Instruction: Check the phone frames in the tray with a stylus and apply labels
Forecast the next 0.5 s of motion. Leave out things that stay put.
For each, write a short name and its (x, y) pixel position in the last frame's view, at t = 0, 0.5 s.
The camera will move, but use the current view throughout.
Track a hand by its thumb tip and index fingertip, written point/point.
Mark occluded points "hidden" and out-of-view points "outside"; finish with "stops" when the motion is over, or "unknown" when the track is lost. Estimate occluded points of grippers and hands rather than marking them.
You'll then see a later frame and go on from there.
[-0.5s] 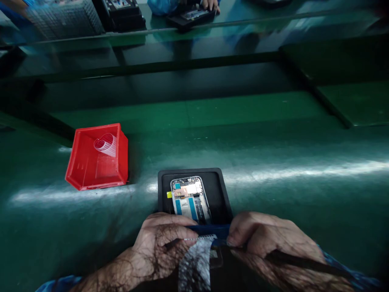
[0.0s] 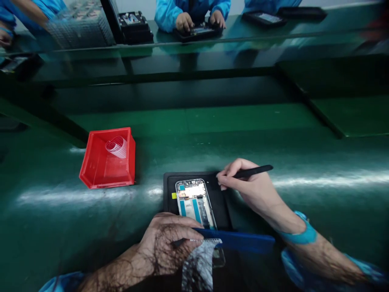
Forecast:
black stylus: (246, 173) (234, 175)
right hand: (217, 179)/(232, 180) (205, 177)/(216, 181)

